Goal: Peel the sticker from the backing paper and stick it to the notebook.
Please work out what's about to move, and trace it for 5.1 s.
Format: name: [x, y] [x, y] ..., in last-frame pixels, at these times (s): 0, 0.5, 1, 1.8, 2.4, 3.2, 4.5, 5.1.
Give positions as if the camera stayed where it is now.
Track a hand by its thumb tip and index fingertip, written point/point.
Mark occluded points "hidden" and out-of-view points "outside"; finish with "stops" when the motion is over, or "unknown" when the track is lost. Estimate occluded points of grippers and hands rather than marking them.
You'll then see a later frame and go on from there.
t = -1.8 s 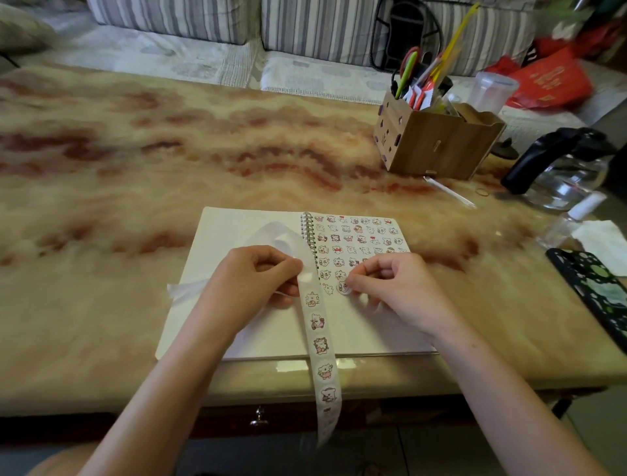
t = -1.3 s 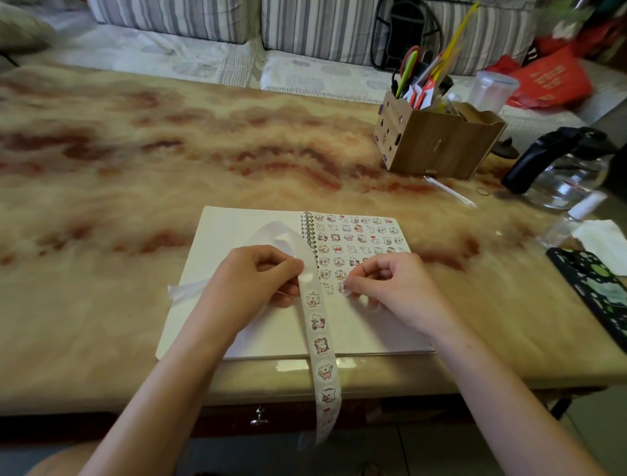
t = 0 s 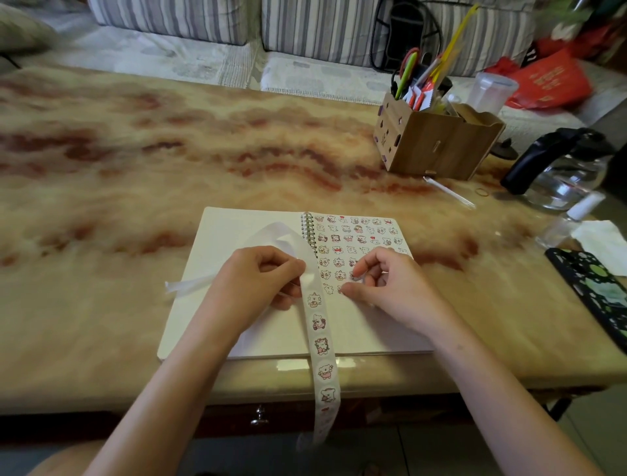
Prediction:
long white sticker backing strip: [310, 276] [312, 268] [309, 256] [321, 257] [316, 265] [311, 274] stops
round cartoon cat sticker: [315, 300] [317, 291] [315, 274] [325, 270] [319, 280] [359, 287] stops
dark red cartoon cat sticker: [318, 322] [320, 315] [321, 297] [327, 292] [322, 300] [315, 300] stops
square-framed cartoon sticker: [321, 345] [322, 340] [326, 320] [328, 316] [324, 323] [317, 322] stops
small red cartoon cat sticker: [325, 371] [324, 365] [329, 346] [330, 340] [326, 347] [319, 346] stops
red outlined cartoon cat sticker: [327, 395] [326, 389] [332, 370] [331, 366] [328, 373] [321, 372] stops
cat sticker with red heart: [325, 412] [323, 407] [330, 392] [332, 389] [327, 396] [320, 394] stops
left hand: [300, 265]/[303, 274] [303, 255]/[306, 266] [299, 238]/[303, 248] [320, 262]/[320, 264] [311, 265]/[314, 272] [302, 266]/[304, 275] stops
right hand: [336, 288]/[352, 276] [349, 270]/[352, 272] [317, 283]/[322, 267] [327, 272]/[328, 262] [320, 278]/[325, 277] [359, 283]/[360, 281] [359, 282]/[369, 271] [348, 283]/[367, 271]

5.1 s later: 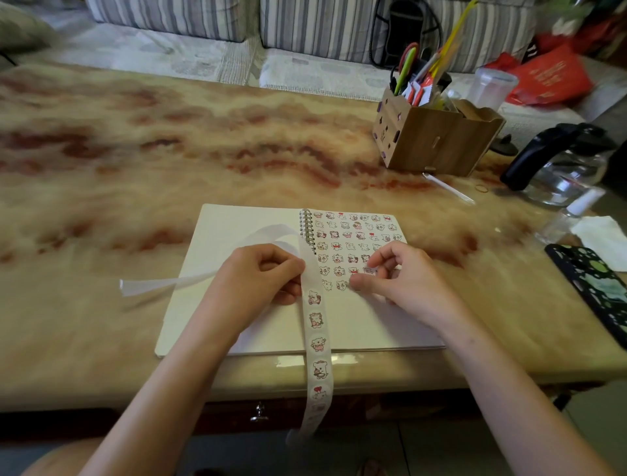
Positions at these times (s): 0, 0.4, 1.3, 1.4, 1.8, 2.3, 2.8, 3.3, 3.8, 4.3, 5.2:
long white sticker backing strip: [310, 271] [313, 261] [323, 257] [324, 257] [320, 264] [314, 268] stops
dark red cartoon cat sticker: [313, 297] [316, 287] [326, 270] [327, 272] [323, 275] [372, 263] [375, 281] stops
square-framed cartoon sticker: [315, 319] [317, 311] [330, 291] [330, 292] [325, 297] [319, 292] stops
small red cartoon cat sticker: [317, 344] [318, 335] [334, 314] [334, 316] [327, 320] stops
red outlined cartoon cat sticker: [320, 369] [319, 361] [337, 339] [338, 340] [330, 345] stops
cat sticker with red heart: [319, 393] [319, 385] [340, 363] [341, 365] [332, 370] stops
left hand: [301, 264]/[304, 273] [305, 252]/[308, 260] [320, 255]/[323, 263] [321, 255]/[325, 264] [317, 259]/[320, 271] [307, 256]/[309, 268] stops
right hand: [347, 279]/[366, 267] [351, 255]/[355, 261] [327, 270]/[329, 260] [327, 271]/[329, 261] [325, 271]/[329, 271] [373, 263]/[376, 261] [374, 277]/[376, 275] [372, 279]/[374, 279] [373, 281]/[373, 280] [366, 282]/[373, 283] [361, 278]/[379, 270]

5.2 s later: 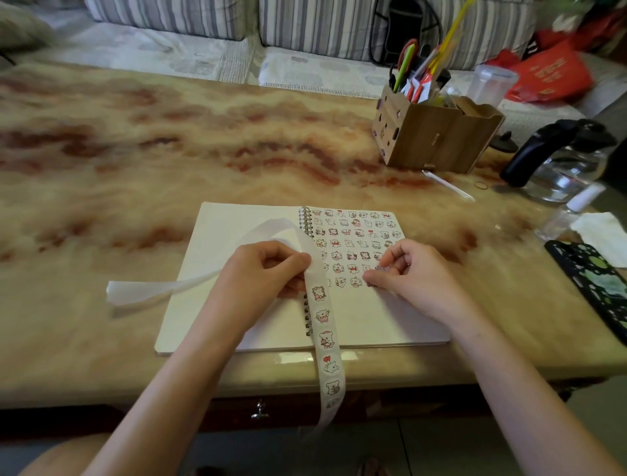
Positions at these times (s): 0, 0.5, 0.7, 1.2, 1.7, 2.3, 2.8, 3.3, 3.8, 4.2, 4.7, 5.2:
long white sticker backing strip: [315, 268] [316, 256] [310, 252] [318, 254] [320, 255] [315, 258] [312, 267] stops
square-framed cartoon sticker: [318, 292] [320, 281] [315, 273] [321, 266] [323, 268] [317, 269] [397, 257] [389, 280] stops
small red cartoon cat sticker: [322, 316] [324, 304] [320, 297] [326, 288] [326, 291] [320, 288] [314, 292] stops
red outlined cartoon cat sticker: [326, 340] [327, 329] [325, 320] [331, 312] [331, 313] [324, 311] [316, 316] stops
cat sticker with red heart: [330, 365] [330, 354] [328, 344] [335, 335] [336, 337] [328, 334] [318, 339] stops
left hand: [307, 257]/[309, 270] [307, 245]/[312, 256] [300, 238]/[304, 246] [316, 250]/[316, 259] [319, 256]/[322, 263] [312, 252]/[315, 267] [307, 257]/[310, 270] stops
right hand: [360, 275]/[378, 267] [350, 238]/[353, 246] [312, 270]/[317, 263] [324, 265]/[323, 253] [325, 267]/[324, 258] [322, 266]/[325, 267] [395, 256]/[398, 257] [385, 275]/[386, 276] [385, 278]/[387, 278] [380, 279]/[385, 279] [389, 277]/[398, 264] [382, 275]/[397, 266]

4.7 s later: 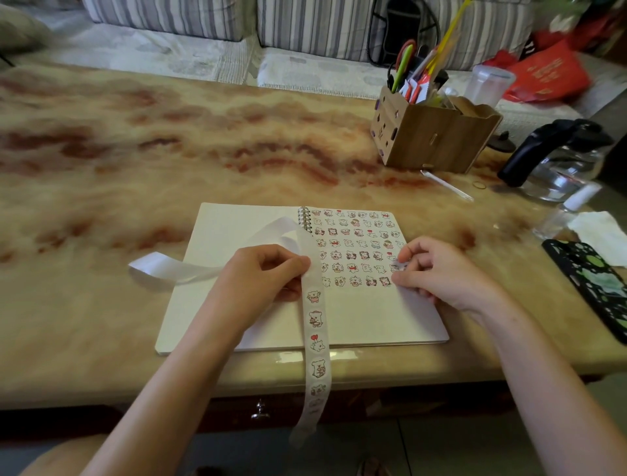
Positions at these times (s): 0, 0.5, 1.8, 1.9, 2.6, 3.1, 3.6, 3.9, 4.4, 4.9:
long white sticker backing strip: [312, 270] [312, 270] [321, 258] [322, 257] [320, 259] [315, 266] stops
small red cartoon cat sticker: [313, 296] [313, 296] [323, 267] [323, 267] [322, 269] [406, 266] [402, 281] stops
red outlined cartoon cat sticker: [315, 319] [315, 318] [327, 290] [328, 290] [324, 291] [319, 294] stops
cat sticker with red heart: [316, 343] [317, 343] [331, 312] [332, 312] [326, 314] [320, 316] stops
left hand: [306, 261]/[307, 275] [306, 261]/[309, 274] [317, 255]/[319, 265] [318, 256]/[320, 265] [313, 254]/[317, 270] [306, 255]/[311, 269] [307, 258]/[313, 273] stops
right hand: [388, 277]/[397, 264] [380, 274]/[396, 266] [324, 267]/[324, 258] [324, 267]/[324, 257] [323, 266]/[329, 267] [406, 262]/[407, 263] [398, 278]/[400, 279] stops

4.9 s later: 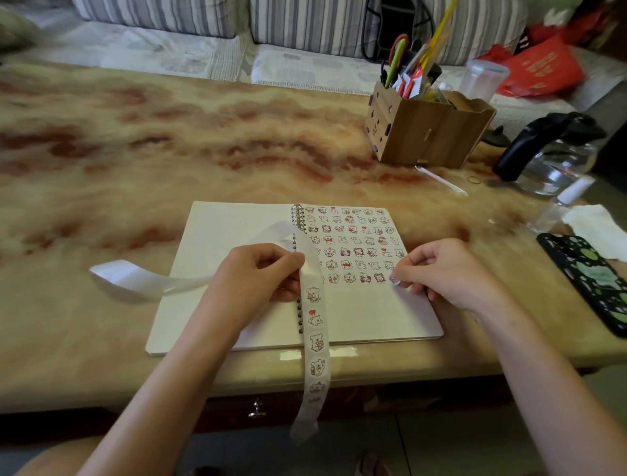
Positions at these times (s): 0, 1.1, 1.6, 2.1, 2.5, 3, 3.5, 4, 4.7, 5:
long white sticker backing strip: [311, 267] [310, 268] [310, 268] [304, 250] [314, 255] [318, 255] [318, 256] [316, 256] [311, 268] [311, 269]
red outlined cartoon cat sticker: [313, 294] [313, 296] [313, 296] [308, 274] [316, 269] [320, 267] [319, 268] [316, 269] [417, 264] [414, 276]
cat sticker with red heart: [315, 318] [314, 319] [315, 319] [311, 296] [321, 290] [324, 288] [325, 289] [322, 289] [315, 292] [315, 293]
left hand: [300, 255]/[306, 272] [301, 256]/[306, 272] [300, 256]/[306, 272] [294, 235]/[301, 248] [310, 246]/[315, 260] [315, 252]/[321, 263] [313, 252]/[317, 269] [311, 251]/[313, 269] [303, 256]/[306, 271] [304, 257]/[307, 273]
right hand: [392, 277]/[395, 278] [396, 268]/[404, 266] [399, 275]/[404, 268] [310, 272]/[314, 263] [318, 268]/[320, 257] [322, 266]/[323, 256] [322, 267]/[324, 261] [319, 267]/[322, 263] [413, 261]/[413, 262] [412, 273]/[415, 275]

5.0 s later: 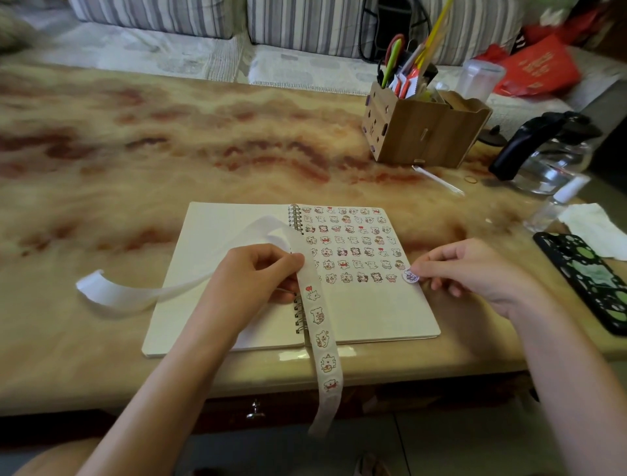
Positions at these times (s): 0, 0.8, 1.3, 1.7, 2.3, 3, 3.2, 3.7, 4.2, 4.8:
long white sticker backing strip: [308, 269] [308, 270] [308, 270] [308, 270] [308, 270] [298, 253] [297, 251] [306, 252] stops
cat sticker with red heart: [312, 293] [312, 293] [311, 293] [311, 294] [312, 294] [302, 276] [302, 272] [309, 262] stops
left hand: [301, 257]/[304, 273] [301, 256]/[304, 272] [301, 257]/[304, 272] [302, 256]/[305, 273] [301, 257]/[305, 273] [290, 240]/[297, 251] [287, 237]/[298, 252] [299, 253]/[309, 260] [304, 256]/[311, 262] [298, 254]/[303, 265]
right hand: [408, 272]/[411, 275] [402, 274]/[407, 277] [401, 275]/[407, 278] [398, 275]/[419, 265] [394, 271]/[417, 266] [305, 272]/[309, 268] [303, 272]/[306, 265] [311, 262]/[310, 253] [310, 262]/[310, 256] [309, 263]/[310, 260]

